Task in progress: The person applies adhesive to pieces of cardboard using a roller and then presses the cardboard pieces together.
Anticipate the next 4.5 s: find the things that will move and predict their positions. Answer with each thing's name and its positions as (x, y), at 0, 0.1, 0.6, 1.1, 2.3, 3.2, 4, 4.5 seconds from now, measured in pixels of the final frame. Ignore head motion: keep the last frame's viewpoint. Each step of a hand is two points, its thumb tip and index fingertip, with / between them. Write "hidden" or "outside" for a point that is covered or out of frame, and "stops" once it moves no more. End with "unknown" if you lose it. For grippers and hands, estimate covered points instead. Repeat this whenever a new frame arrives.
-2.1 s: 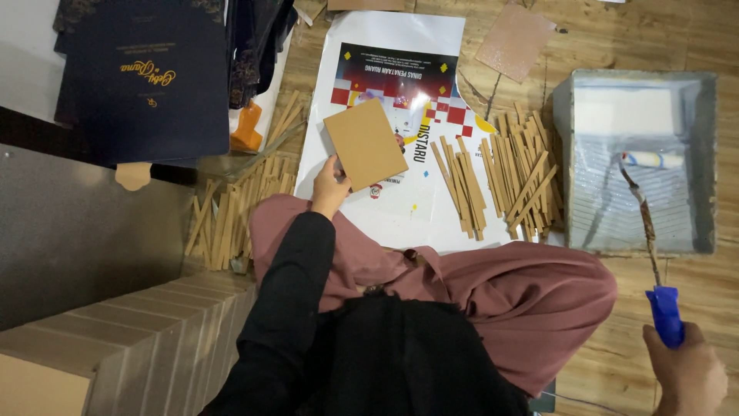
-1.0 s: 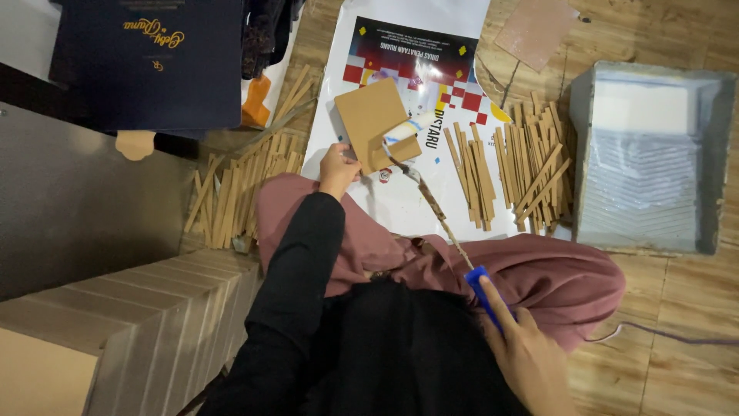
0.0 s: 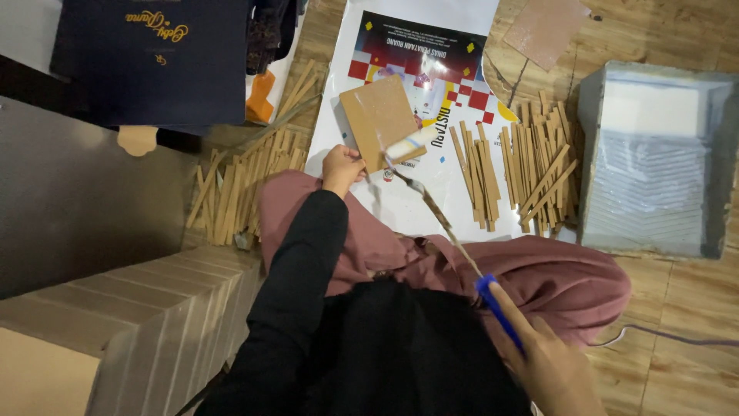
paint roller with blue handle: (445, 225) (447, 229) (419, 170) (468, 250) (397, 179) (427, 229) (405, 176) (643, 162)
left hand: (361, 163)/(356, 156) (362, 164)/(357, 157) (363, 161)/(357, 154) (362, 161)/(359, 156) (299, 130)/(301, 117) (298, 128)/(300, 116) (312, 133)/(311, 119) (337, 144)/(336, 130)
right hand: (497, 336)/(490, 284) (502, 341)/(495, 288) (460, 259)/(457, 215) (536, 370)/(532, 312) (441, 259)/(435, 217) (496, 328)/(481, 278) (450, 265)/(449, 220) (609, 270)/(646, 257)

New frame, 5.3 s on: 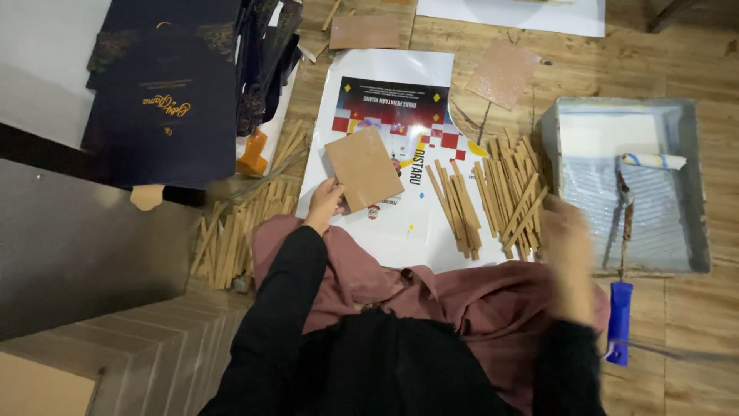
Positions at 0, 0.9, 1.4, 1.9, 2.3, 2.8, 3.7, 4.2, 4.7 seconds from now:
brown cardboard piece: (364, 169) (387, 155) (385, 150) (371, 147) (388, 119) (428, 42) stops
brown cardboard piece: hidden hidden hidden hidden (374, 167) (374, 167) (374, 167) (370, 150) (364, 138)
small stack of cardboard pieces: (364, 172) (385, 160) (383, 156) (381, 155) (381, 155) (381, 155) (381, 155) (372, 148) (366, 137)
left hand: (345, 184)/(336, 177) (355, 159)/(348, 171) (372, 167)/(354, 167) (334, 179)/(331, 166) (348, 152)/(345, 140) (386, 76)/(386, 64) (325, 161)/(320, 152) (344, 183)/(338, 175) (343, 181)/(333, 165)
right hand: (549, 216)/(550, 204) (410, 177)/(410, 175) (407, 181)/(411, 173) (389, 177)/(395, 169) (429, 143)/(423, 139) (472, 138)/(480, 126) (429, 162)/(432, 145) (393, 193)/(398, 179) (391, 182)/(394, 166)

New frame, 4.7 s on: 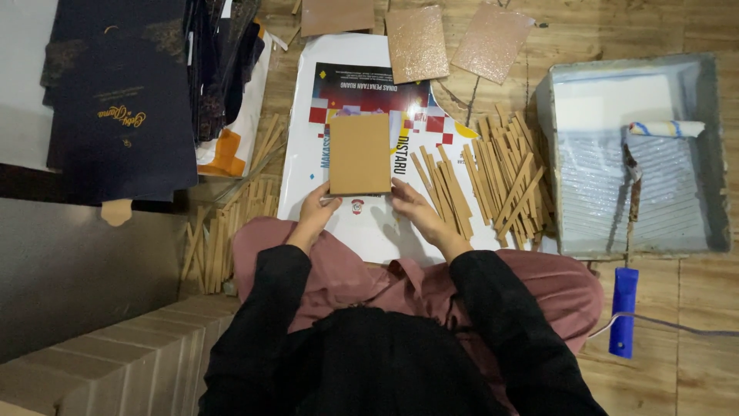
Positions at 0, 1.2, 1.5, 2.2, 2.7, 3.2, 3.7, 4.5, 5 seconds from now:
left hand: (340, 198)/(330, 180) (337, 192)/(330, 168) (338, 191)/(330, 170) (342, 192)/(335, 172) (229, 252)/(206, 225) outside outside/(41, 369) outside/(40, 367) unknown
right hand: (391, 200)/(394, 179) (467, 179)/(488, 161) (500, 176)/(523, 162) (608, 285)/(634, 293) (571, 195)/(599, 175) (446, 205)/(448, 190) (446, 208)/(446, 192) (446, 210)/(447, 193) (524, 198)/(535, 180)

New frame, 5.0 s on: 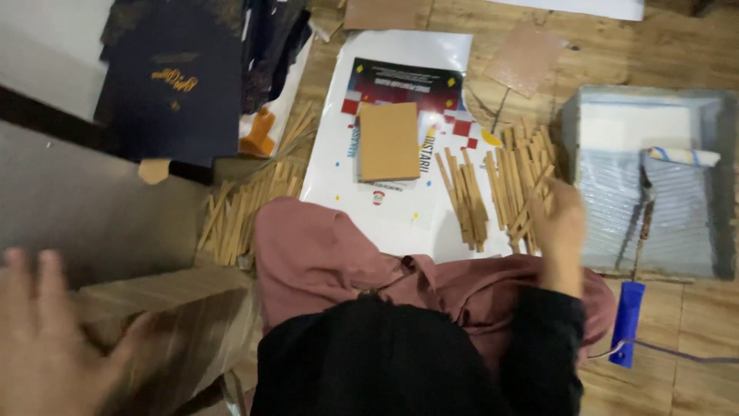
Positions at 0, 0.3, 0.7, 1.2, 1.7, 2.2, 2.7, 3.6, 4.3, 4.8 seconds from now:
paint roller with blue handle: (641, 240) (641, 240) (660, 218) (610, 189) (437, 193) (429, 180) (451, 221) (422, 181) (420, 202) (429, 221)
brown cardboard piece: (388, 141) (388, 141) (388, 141) (400, 133) (403, 134) stops
small stack of cardboard pieces: (388, 143) (388, 143) (388, 143) (400, 136) (403, 136) stops
right hand: (535, 198)/(548, 181) (621, 275)/(668, 281) (634, 290)/(644, 294) (571, 274)/(578, 262) (458, 283)/(472, 238) (443, 249)/(459, 217) (480, 312)/(492, 268) (458, 253)/(458, 215) (457, 276)/(464, 237) (474, 307)/(477, 260)

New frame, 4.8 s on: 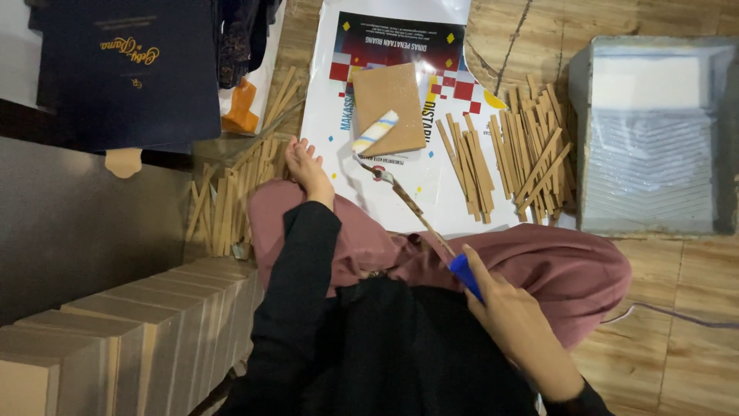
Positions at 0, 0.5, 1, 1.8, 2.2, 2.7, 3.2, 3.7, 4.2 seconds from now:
paint roller with blue handle: (418, 214) (439, 207) (426, 174) (638, 232) (635, 224) stops
brown cardboard piece: (388, 109) (388, 109) (388, 109) (386, 138) (386, 134) (387, 125) (444, 108) (514, 47) (514, 47)
small stack of cardboard pieces: (388, 111) (388, 111) (388, 111) (386, 141) (386, 136) (383, 129) (381, 138) stops
thick bundle of cardboard pieces: (25, 387) (25, 387) hidden hidden hidden hidden hidden hidden outside
left hand: (297, 149)/(295, 139) (298, 149)/(297, 140) (327, 145)/(324, 136) (355, 147)/(356, 142) (359, 146)/(355, 141) (356, 138)/(352, 136) (397, 125)/(399, 108) (444, 55)/(437, 7) (109, 408)/(27, 369)
right hand: (469, 299)/(470, 250) (482, 307)/(490, 255) (459, 261)/(469, 221) (657, 321)/(676, 298) (490, 161)/(490, 148) (419, 134)/(421, 127) (478, 142)/(478, 120) (575, 83)/(574, 76) (462, 172)/(456, 160)

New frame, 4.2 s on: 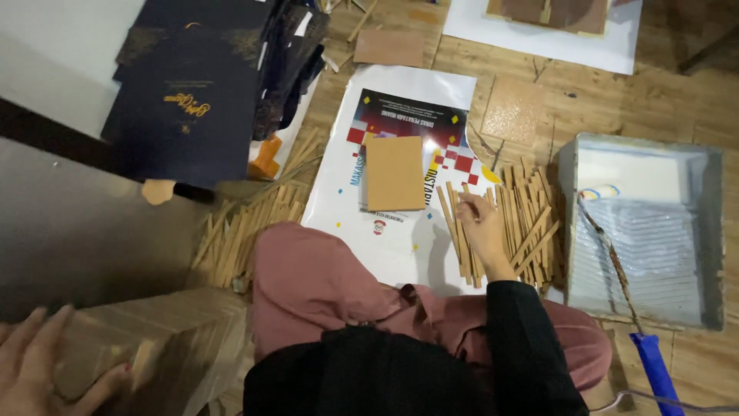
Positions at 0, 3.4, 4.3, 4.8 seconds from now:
thick bundle of cardboard pieces: (58, 370) outside (326, 278) (377, 229)
left hand: (121, 367)/(70, 311) (3, 335)/(55, 296) (368, 301)/(365, 276) (352, 239)/(331, 196)
right hand: (464, 207)/(460, 196) (312, 284)/(292, 273) (356, 264)/(352, 258) (396, 238)/(416, 210)

